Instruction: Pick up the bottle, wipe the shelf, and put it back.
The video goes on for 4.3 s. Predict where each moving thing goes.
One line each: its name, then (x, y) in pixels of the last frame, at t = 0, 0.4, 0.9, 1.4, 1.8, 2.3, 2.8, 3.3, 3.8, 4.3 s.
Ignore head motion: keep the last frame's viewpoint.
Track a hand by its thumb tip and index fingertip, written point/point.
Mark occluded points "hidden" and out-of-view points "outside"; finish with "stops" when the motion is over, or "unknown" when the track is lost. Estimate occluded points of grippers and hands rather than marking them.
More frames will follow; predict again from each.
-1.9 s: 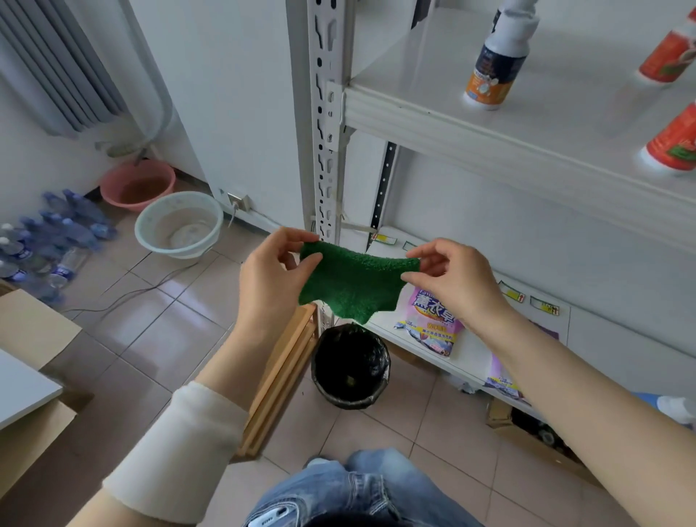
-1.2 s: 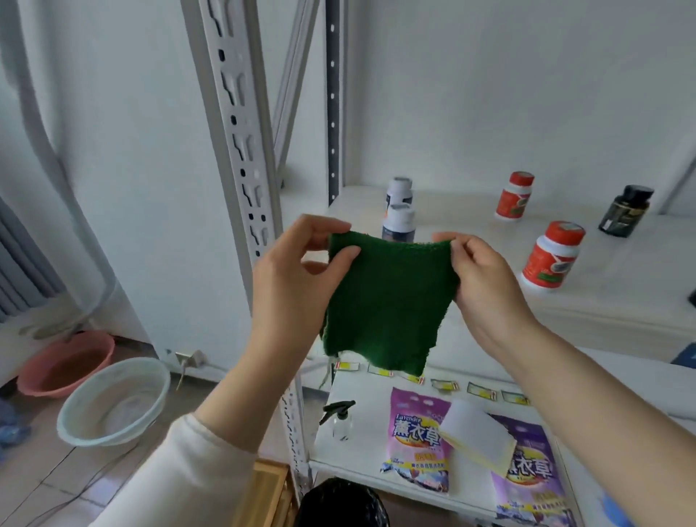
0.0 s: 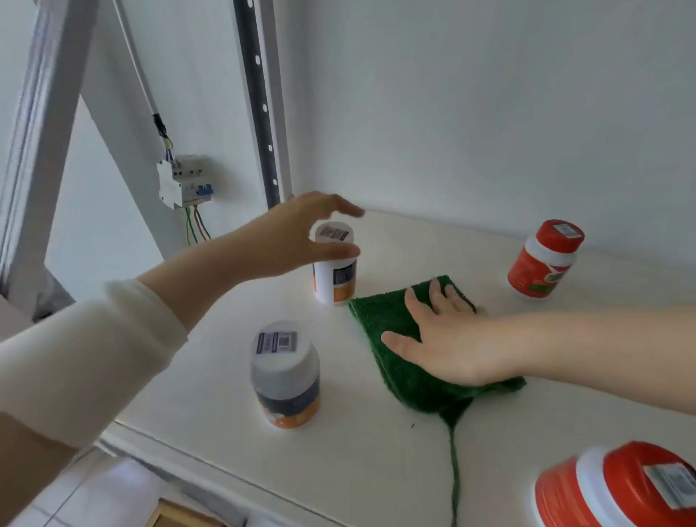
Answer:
green rag: (419, 342) (397, 239) (363, 261) (346, 312) (415, 283) (407, 313) (330, 453) (400, 353) (241, 399) (184, 417)
white bottle with navy and orange label: (334, 266) (326, 206) (309, 190) (326, 213) (350, 227) stops
white bottle with navy and orange label: (286, 375) (286, 375) (286, 375) (286, 375) (286, 375) (286, 375) (189, 337) (133, 317) (60, 298) (72, 265)
left hand: (361, 251)/(366, 214) (346, 193)/(346, 169) (330, 169)/(319, 153) (349, 196)/(340, 177) (374, 206)/(366, 184) (267, 375)/(312, 300) (192, 317)/(158, 285) (142, 284)/(103, 252) (58, 258)/(51, 212) (82, 218)/(62, 170)
right hand: (382, 334)/(405, 287) (367, 235)/(382, 214) (336, 267)/(328, 235) (336, 341)/(307, 297) (380, 282)/(387, 250) (372, 309)/(392, 284) (289, 429)/(305, 385) (382, 314)/(391, 300) (202, 383)/(201, 335) (136, 428)/(132, 369)

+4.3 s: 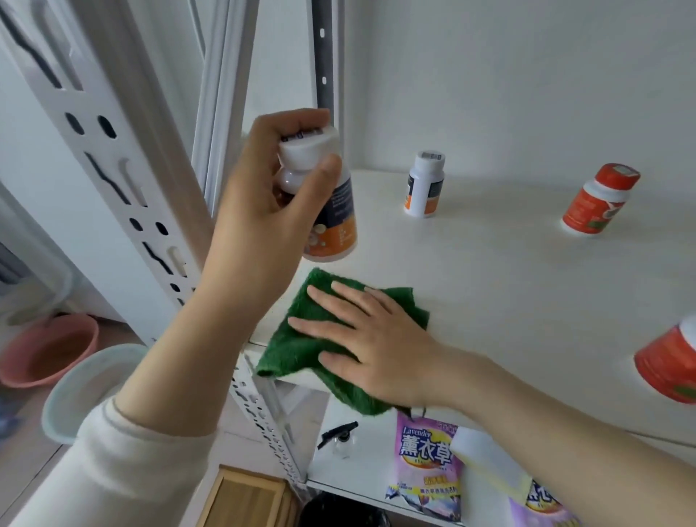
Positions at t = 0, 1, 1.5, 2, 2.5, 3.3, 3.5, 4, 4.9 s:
green rag: (343, 339) (542, 420) outside outside (636, 395) outside outside outside outside
white bottle with navy and orange label: (318, 196) (427, 282) (439, 281) (450, 280) stops
red and white bottle with red cap: (669, 362) (669, 362) (669, 362) outside (616, 256) (680, 270) (687, 275) (659, 302) outside
left hand: (333, 155)/(334, 114) (448, 260)/(450, 234) (605, 269)/(574, 211) outside outside outside outside outside (692, 175)/(681, 126)
right hand: (313, 347)/(285, 308) (530, 408)/(521, 397) outside outside (626, 379)/(582, 341) outside/(693, 425) outside outside outside

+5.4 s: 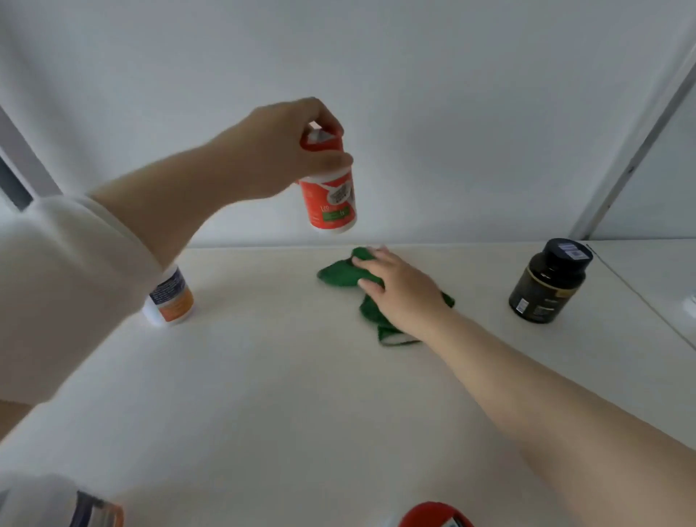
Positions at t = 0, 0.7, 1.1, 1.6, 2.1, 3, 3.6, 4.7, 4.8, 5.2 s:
green rag: (375, 291) (272, 383) (313, 295) (423, 334) (450, 312) (523, 437) (531, 420) (613, 354) (586, 290) (690, 402)
red and white bottle with red cap: (327, 183) (321, 182) (308, 194) (361, 266) (370, 283) (438, 318) stops
black bottle with gold-trimmed label: (549, 281) (549, 281) (549, 281) (549, 281) (549, 281) (549, 281) (554, 262) (563, 239) (560, 244) (566, 263)
left hand: (348, 152)/(341, 130) (350, 151)/(341, 128) (340, 151)/(331, 123) (391, 247)/(382, 221) (401, 260)/(389, 234) (603, 229)/(567, 185) (583, 240)/(566, 222) (583, 214)/(572, 193) (580, 217)/(566, 197) (586, 240)/(571, 218)
right hand: (358, 271)/(351, 248) (253, 382)/(220, 349) (295, 294)/(279, 270) (415, 337)/(382, 302) (441, 305)/(429, 271) (506, 449)/(471, 359) (543, 438)/(479, 375) (627, 366)/(570, 326) (588, 290)/(560, 257) outside/(650, 336)

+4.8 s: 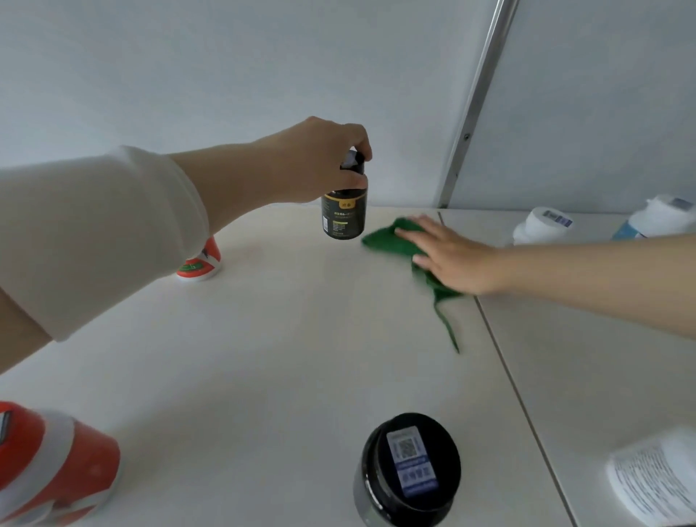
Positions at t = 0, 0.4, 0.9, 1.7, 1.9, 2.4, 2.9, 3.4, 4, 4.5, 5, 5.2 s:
green rag: (413, 252) (454, 351) (412, 228) (444, 349) (426, 341) (260, 524) (503, 377) outside outside outside outside outside
black bottle with gold-trimmed label: (345, 197) (353, 217) stops
black bottle with gold-trimmed label: (407, 471) (407, 471) (407, 471) (395, 430) (344, 379) (178, 292) (229, 333) (315, 361) (328, 359) (214, 478) stops
left hand: (364, 171)/(366, 153) (375, 195)/(376, 175) (373, 201)/(375, 181) outside/(488, 414) (426, 416)/(388, 330) (118, 295)/(65, 167) (218, 406)/(167, 274) (389, 445)/(347, 324) (380, 427)/(355, 343) outside/(628, 391) (684, 280)/(637, 236) (622, 241)/(598, 191)
right hand: (410, 251)/(397, 219) (456, 355)/(439, 292) (417, 226)/(415, 193) (440, 356)/(441, 306) (427, 330)/(425, 294) (228, 523)/(196, 486) (512, 343)/(498, 337) outside outside outside outside outside

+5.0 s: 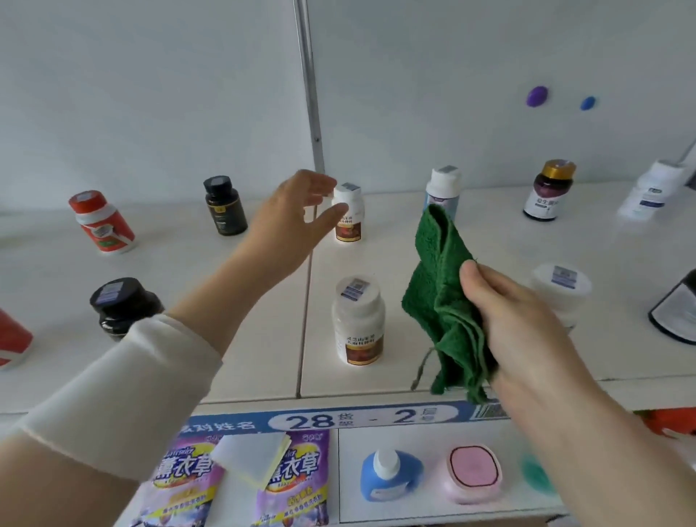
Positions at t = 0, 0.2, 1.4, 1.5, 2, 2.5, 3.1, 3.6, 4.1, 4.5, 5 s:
green rag: (448, 302) (441, 261) hidden hidden hidden hidden (311, 256) (383, 248) (394, 263) (386, 260) (331, 307)
white bottle with brown and gold label: (348, 213) (348, 213) hidden hidden hidden hidden (301, 163) (343, 200) stops
white bottle with brown and gold label: (359, 321) (359, 321) (359, 321) (359, 321) (359, 321) (359, 321) (359, 321) (359, 321) (359, 321) (357, 320) (203, 284)
left hand: (345, 203)/(334, 183) (356, 192)/(349, 163) unknown
right hand: (454, 261)/(429, 273) (438, 214)/(419, 222) unknown

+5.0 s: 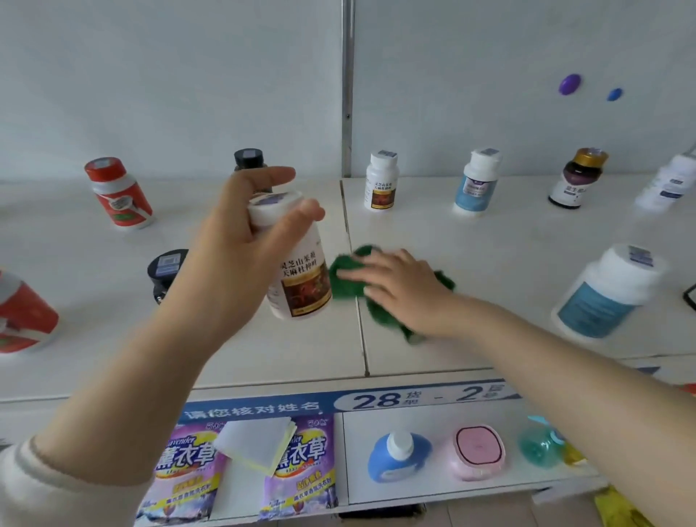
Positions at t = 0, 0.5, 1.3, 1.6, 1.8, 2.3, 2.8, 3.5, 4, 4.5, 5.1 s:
green rag: (381, 288) (468, 260) (608, 455) outside outside (580, 231) (562, 311) (589, 260) (606, 311) (581, 277) (502, 200)
white bottle with brown and gold label: (290, 255) (361, 241) (451, 287) (469, 284) stops
white bottle with light blue label: (609, 291) (609, 291) (609, 291) (609, 291) (609, 291) (567, 211) (539, 165) (598, 207) (582, 271) (581, 282) (581, 282)
left hand: (318, 201)/(304, 168) (411, 189)/(376, 170) (492, 265)/(470, 239) (512, 255)/(473, 211) outside/(677, 203) (625, 174)/(644, 142) (585, 122)/(589, 95) (672, 166)/(675, 137) (651, 247)/(666, 213) outside/(666, 212) (497, 153)/(484, 137)
right hand: (360, 281)/(335, 266) (475, 241)/(459, 218) (594, 420)/(587, 392) outside outside (607, 210)/(586, 193) (546, 302)/(510, 285) (585, 245)/(563, 226) (596, 297)/(559, 270) (559, 262)/(530, 239) (496, 187)/(488, 177)

